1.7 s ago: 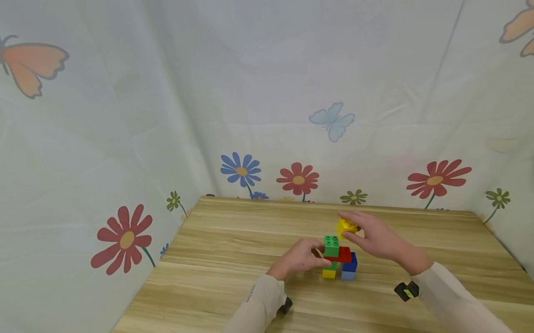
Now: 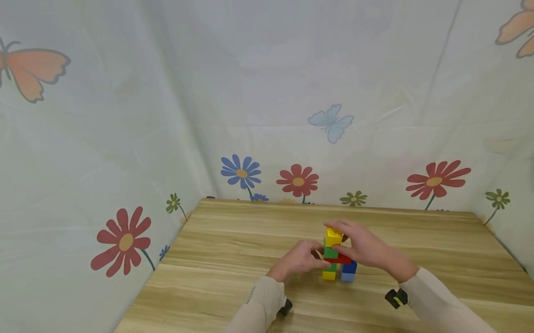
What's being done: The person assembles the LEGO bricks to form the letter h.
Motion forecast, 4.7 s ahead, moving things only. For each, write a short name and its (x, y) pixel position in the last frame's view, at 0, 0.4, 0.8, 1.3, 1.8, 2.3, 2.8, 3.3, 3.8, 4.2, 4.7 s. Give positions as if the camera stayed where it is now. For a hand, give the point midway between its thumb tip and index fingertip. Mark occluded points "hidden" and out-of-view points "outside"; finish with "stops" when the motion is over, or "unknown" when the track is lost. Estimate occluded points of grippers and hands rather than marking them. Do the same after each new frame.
yellow square LEGO brick: (334, 238) (334, 237) (332, 238) (333, 238) (333, 238) (333, 239) (334, 238) (334, 238) (334, 236) (333, 226) (332, 220)
multicolored LEGO brick assembly: (337, 260) (337, 260) (337, 260) (337, 260) (337, 260) (337, 260) (337, 260) (337, 260) (339, 258) (339, 252) (338, 248)
right hand: (321, 235) (321, 234) (319, 234) (321, 235) (321, 235) (319, 236) (327, 235) (341, 249) (341, 254) (341, 249) (340, 246)

